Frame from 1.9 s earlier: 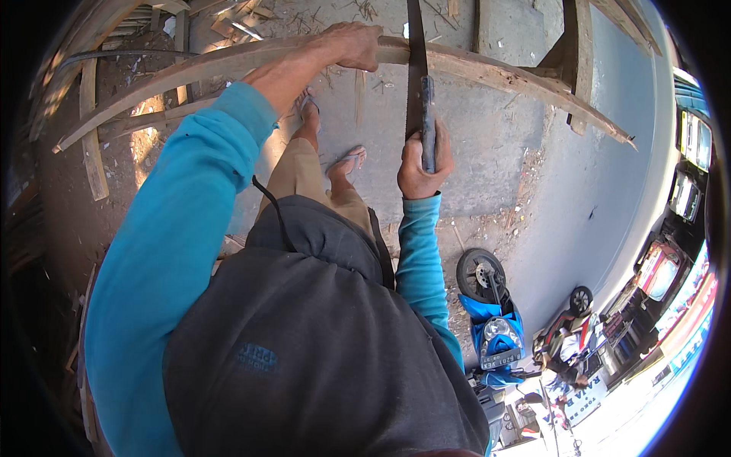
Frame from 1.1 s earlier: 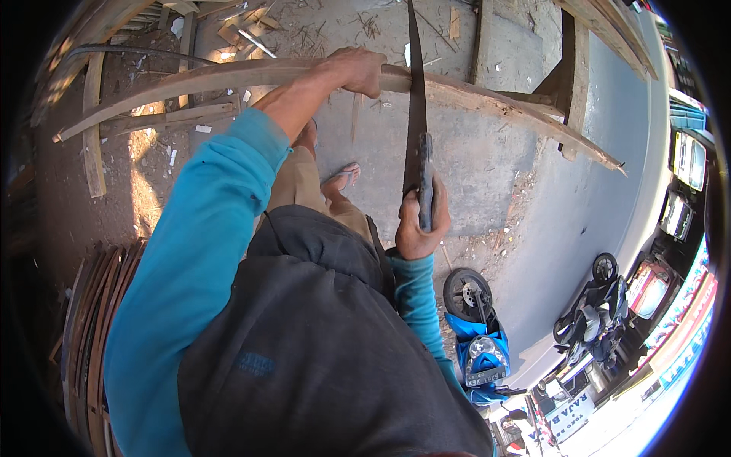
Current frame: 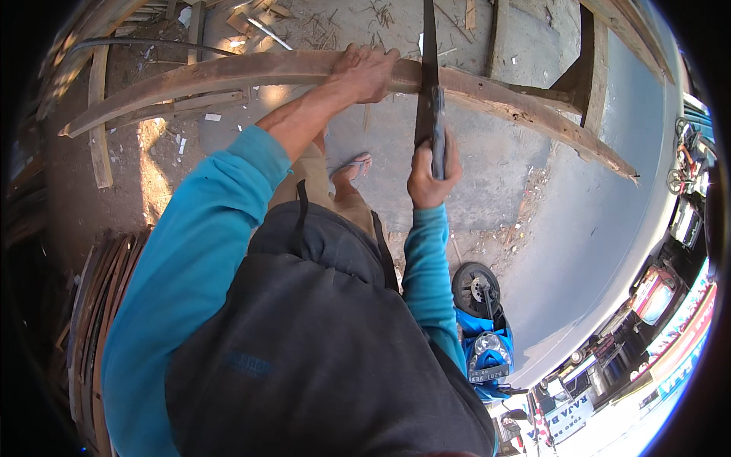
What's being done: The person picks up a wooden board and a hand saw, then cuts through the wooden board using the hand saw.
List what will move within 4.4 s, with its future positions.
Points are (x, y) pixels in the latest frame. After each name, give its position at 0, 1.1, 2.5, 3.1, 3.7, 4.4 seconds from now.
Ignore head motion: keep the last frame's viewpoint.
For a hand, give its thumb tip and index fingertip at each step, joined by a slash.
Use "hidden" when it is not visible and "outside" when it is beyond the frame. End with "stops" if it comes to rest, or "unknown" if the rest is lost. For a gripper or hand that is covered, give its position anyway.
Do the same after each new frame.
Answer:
hand saw: (429, 78) (438, 62) (424, 170) (426, 129) (429, 95) (437, 47)
left hand: (378, 86)/(392, 63) (395, 93)/(389, 63) stops
right hand: (426, 142)/(440, 119) (433, 114)/(444, 93) (418, 254)/(435, 230) (426, 212)/(438, 187) (426, 168)/(438, 148) (427, 96)/(441, 79)

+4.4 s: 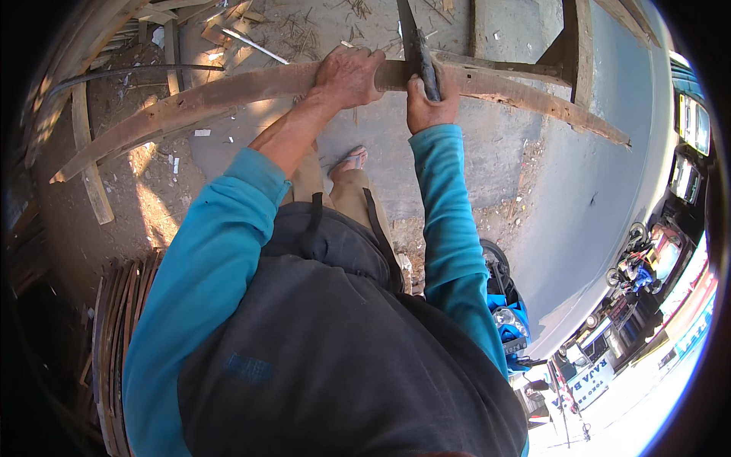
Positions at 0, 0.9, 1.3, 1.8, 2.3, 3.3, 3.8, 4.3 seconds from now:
long wooden board: (391, 75) (384, 77) (383, 76) (387, 62) (377, 50) (382, 54) (377, 90) (390, 75)
hand saw: (413, 40) (412, 138) (412, 156) (412, 49) (407, 37) (418, 24) (406, 46) (420, 43)
left hand: (377, 91)/(376, 62) (373, 91)/(369, 63) (372, 91)/(367, 62) (374, 85)/(380, 48) (355, 68)/(365, 38) (382, 63)/(377, 41) (377, 88)/(374, 81) (384, 70)/(366, 58)
right hand: (410, 92)/(422, 72) (422, 220)/(432, 191) (418, 238)/(430, 214) (412, 117)/(422, 92) (404, 109)/(418, 81) (411, 79)/(431, 55) (396, 110)/(412, 83) (430, 91)/(429, 76)

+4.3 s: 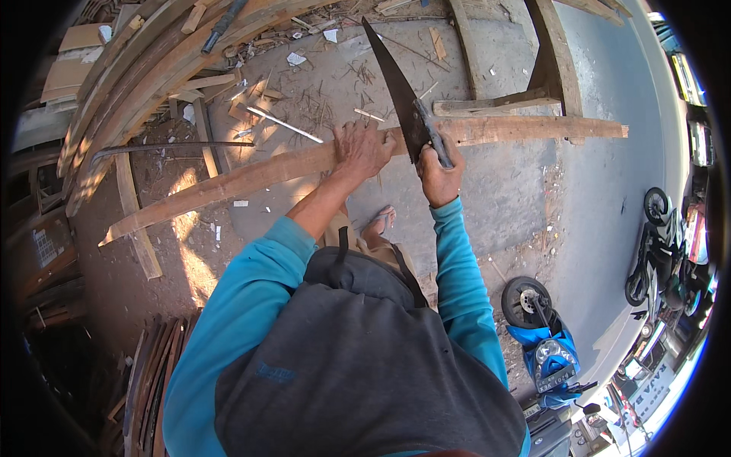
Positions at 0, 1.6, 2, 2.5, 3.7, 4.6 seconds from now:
hand saw: (410, 109) (408, 193) (405, 123) (402, 139) (416, 218) (412, 195)
left hand: (389, 137)/(373, 128) (386, 129)/(372, 131) (387, 127)/(373, 128) (387, 126)/(369, 130) (371, 155)/(368, 127) (372, 157)/(364, 126)
right hand: (426, 150)/(424, 136) (409, 226)/(421, 194) (401, 176)/(411, 148) (396, 202)/(411, 173) (420, 275)/(431, 251) (418, 250)/(425, 223)

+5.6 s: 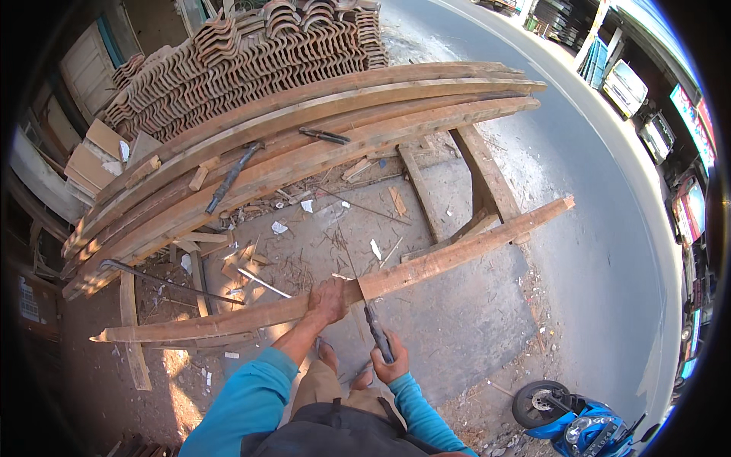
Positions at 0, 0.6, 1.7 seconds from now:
hand saw: (365, 302) (361, 314) (379, 104)
left hand: (344, 305)/(339, 286) (340, 306)/(337, 288) (348, 320)/(345, 298)
right hand: (376, 351)/(381, 330) (366, 359)/(378, 331) (350, 107)/(366, 93)

